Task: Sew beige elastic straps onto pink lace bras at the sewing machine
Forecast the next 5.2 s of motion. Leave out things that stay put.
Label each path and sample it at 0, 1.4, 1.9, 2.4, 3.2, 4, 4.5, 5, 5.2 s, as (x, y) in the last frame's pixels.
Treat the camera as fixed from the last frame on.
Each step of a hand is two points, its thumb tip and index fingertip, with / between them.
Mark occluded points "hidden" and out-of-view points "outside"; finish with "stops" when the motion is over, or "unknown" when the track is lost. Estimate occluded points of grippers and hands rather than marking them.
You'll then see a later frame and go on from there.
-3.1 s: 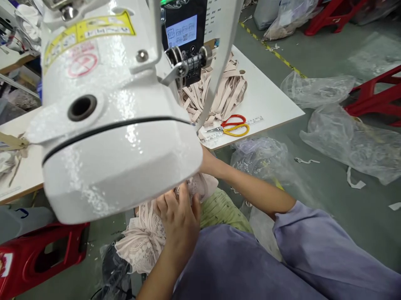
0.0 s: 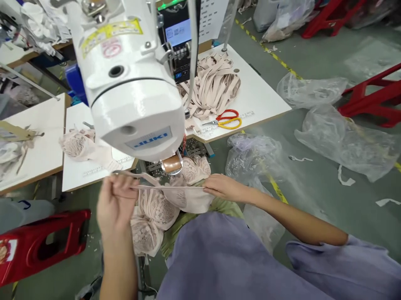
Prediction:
pink lace bra: (187, 197) (189, 185) (172, 183) (180, 185) (173, 185) stops
left hand: (113, 174)/(116, 183) (186, 191)/(183, 187) (180, 184)/(181, 180) (189, 198)/(186, 210) (182, 185)/(182, 178) (186, 191)/(191, 189) (187, 189)/(189, 188) (186, 186)/(188, 191) (188, 188)/(188, 193)
right hand: (203, 189)/(203, 192) (190, 172)/(192, 176) (184, 183)/(183, 185) (191, 201)/(192, 199) (186, 185)/(182, 185) (192, 191)/(190, 193) (190, 189)/(191, 191) (193, 187)/(190, 188) (197, 184)/(192, 182)

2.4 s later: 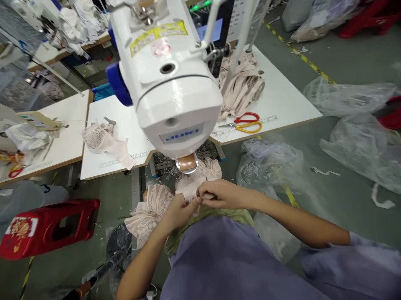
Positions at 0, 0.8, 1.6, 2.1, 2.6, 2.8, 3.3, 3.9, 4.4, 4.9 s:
pink lace bra: (193, 184) (187, 183) (190, 186) (188, 183) (189, 184) (190, 183) (194, 181) (194, 181) (189, 182) (174, 171)
left hand: (203, 198)/(198, 209) (196, 184)/(196, 177) (200, 190)/(204, 189) (201, 188)/(203, 188) (200, 186)/(201, 191) (202, 188)/(201, 192) (206, 188)/(207, 190) (204, 184)/(202, 187) (166, 194)/(178, 177) (187, 190)/(188, 171)
right hand: (203, 201)/(204, 199) (200, 185)/(196, 184) (205, 192)/(203, 193) (204, 189)/(204, 191) (207, 187)/(204, 188) (211, 184)/(207, 182) (213, 186)/(209, 184) (208, 186)/(206, 187) (206, 180)/(201, 178) (196, 163)/(194, 164)

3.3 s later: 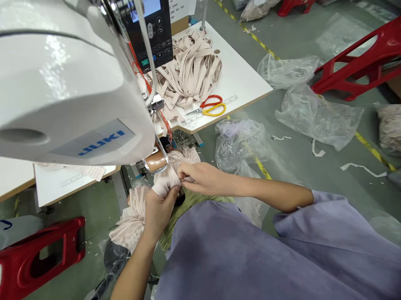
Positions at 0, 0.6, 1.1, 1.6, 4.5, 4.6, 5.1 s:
pink lace bra: (166, 181) (167, 181) (159, 185) (142, 176) (160, 168) stops
left hand: (179, 186)/(181, 187) (176, 182)/(176, 185) (134, 206)/(148, 182) (164, 191)/(157, 172) (167, 175)/(153, 157) (166, 176)/(152, 158) (162, 177)/(147, 161)
right hand: (186, 182)/(181, 180) (181, 183)/(180, 183) (174, 180)/(171, 178) (162, 163)/(161, 164) (152, 137)/(143, 130) (150, 137)/(143, 130) (151, 136)/(147, 126)

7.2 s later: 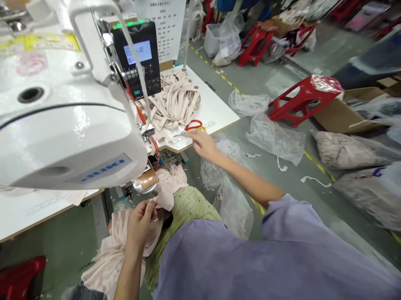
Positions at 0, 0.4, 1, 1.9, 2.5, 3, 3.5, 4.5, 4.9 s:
red and yellow scissors: (192, 127) (197, 158) (178, 207) (175, 210) (185, 144) (191, 128) stops
pink lace bra: (163, 194) (156, 202) (155, 206) (152, 207) (152, 202) (169, 192) (161, 217) (138, 194) (136, 196)
left hand: (155, 200)/(156, 212) (149, 204)/(152, 211) (151, 208)/(155, 215) (146, 209)/(151, 218) (141, 208)/(146, 214) (155, 213)/(150, 202) (185, 280)/(159, 202) (156, 205)/(145, 184) (153, 204)/(144, 182)
right hand: (190, 146)/(180, 142) (199, 163)/(195, 157) (183, 214)/(177, 206) (176, 218)/(168, 207) (186, 154)/(183, 145) (169, 178)/(172, 179) (159, 197)/(158, 204) unknown

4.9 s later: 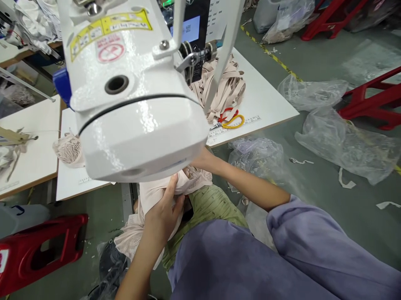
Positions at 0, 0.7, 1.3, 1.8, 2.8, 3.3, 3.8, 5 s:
pink lace bra: (166, 186) (167, 186) (176, 182) (179, 182) (195, 196) (232, 194) (226, 212) (215, 214)
left hand: (181, 196)/(174, 174) (178, 196)/(174, 175) (174, 197)/(168, 177) (176, 196)/(169, 174) (212, 215)/(187, 188) (200, 217)/(198, 200) (197, 212)/(199, 216) unknown
right hand: (175, 151)/(171, 152) (177, 151)/(173, 154) (180, 146)/(178, 146) (190, 154)/(187, 155) (198, 183)/(194, 180) (213, 188)/(208, 191) (208, 210)/(205, 203) (215, 197)/(211, 205)

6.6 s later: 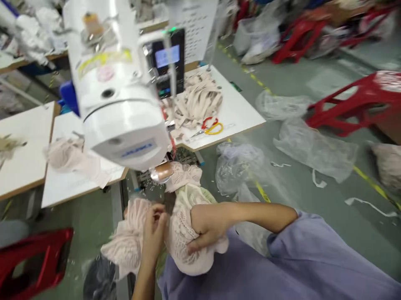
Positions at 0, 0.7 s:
pink lace bra: (190, 233) (217, 202)
left hand: (170, 215)/(171, 220) (179, 194)/(180, 204)
right hand: (185, 257)/(198, 249) (182, 115)/(180, 118)

